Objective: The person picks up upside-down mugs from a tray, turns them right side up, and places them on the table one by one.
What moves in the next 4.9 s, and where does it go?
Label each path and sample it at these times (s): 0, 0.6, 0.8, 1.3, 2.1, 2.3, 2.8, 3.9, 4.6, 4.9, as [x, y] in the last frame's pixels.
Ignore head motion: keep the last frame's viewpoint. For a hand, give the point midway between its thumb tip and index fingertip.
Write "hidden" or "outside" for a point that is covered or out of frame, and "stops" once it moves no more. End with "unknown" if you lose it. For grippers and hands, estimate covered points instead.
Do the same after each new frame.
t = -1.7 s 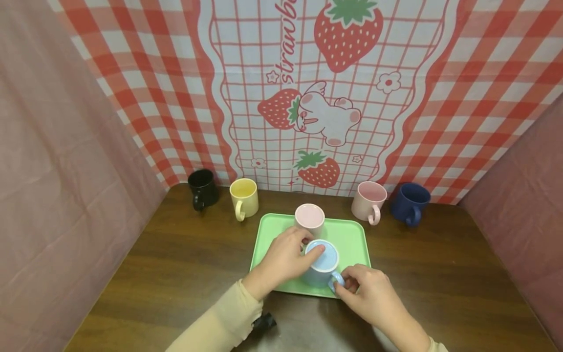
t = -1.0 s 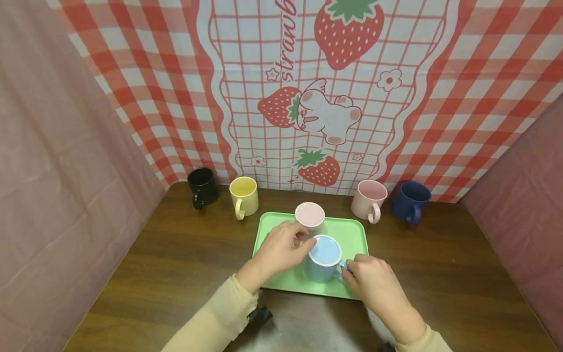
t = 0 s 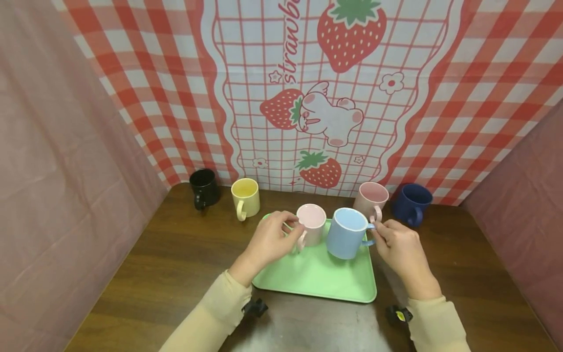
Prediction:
light blue mug with white interior: [347, 234] [350, 205] [348, 197] [344, 189] [349, 184] [348, 185] [351, 186] [353, 187] [334, 181] [315, 168]
left hand: [305, 223] [295, 206] [296, 206] [303, 203] [335, 200] [341, 202] [346, 205] [345, 205] [326, 195] [310, 183]
right hand: [376, 227] [379, 204] [375, 201] [355, 206] [345, 209] [342, 209] [341, 210] [336, 212] [325, 217] [324, 216]

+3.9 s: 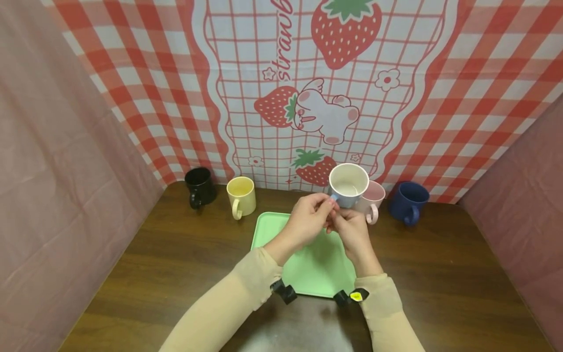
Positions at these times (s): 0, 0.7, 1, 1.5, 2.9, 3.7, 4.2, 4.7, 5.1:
light blue mug with white interior: [348, 186] [329, 180] [310, 167] [290, 171] [283, 192] stops
left hand: [340, 204] [321, 194] [305, 182] [288, 183] [288, 201] [282, 203] [289, 212] [300, 224] [301, 228]
right hand: [332, 211] [320, 216] [320, 215] [315, 216] stops

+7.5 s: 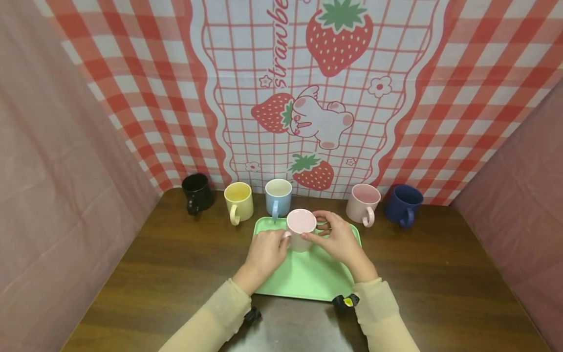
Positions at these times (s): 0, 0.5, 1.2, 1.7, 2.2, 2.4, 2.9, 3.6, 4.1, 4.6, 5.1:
light pink mug: [301, 230] [300, 231] [299, 230] [298, 231] [298, 234] [299, 230] [295, 216] [285, 203] [287, 202] [284, 202] [290, 203]
left hand: [293, 240] [291, 239] [290, 238] [289, 238] [285, 236] [287, 233] [286, 225] [288, 221] [293, 222] [297, 224] [301, 225]
right hand: [312, 224] [312, 224] [311, 224] [311, 224] [312, 225] [314, 223] [320, 215] [299, 226] [292, 228] stops

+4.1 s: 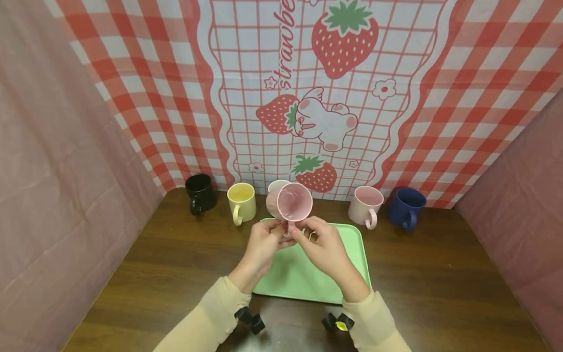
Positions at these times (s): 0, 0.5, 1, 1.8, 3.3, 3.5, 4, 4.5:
light pink mug: [290, 202] [288, 203] [293, 204] [297, 200] [306, 207] [307, 210] [313, 214] hidden
left hand: [297, 223] [300, 225] [304, 226] [307, 226] [286, 218] [286, 218] [282, 217] unknown
right hand: [295, 229] [292, 228] [294, 229] [301, 224] [319, 221] [321, 222] [328, 223] unknown

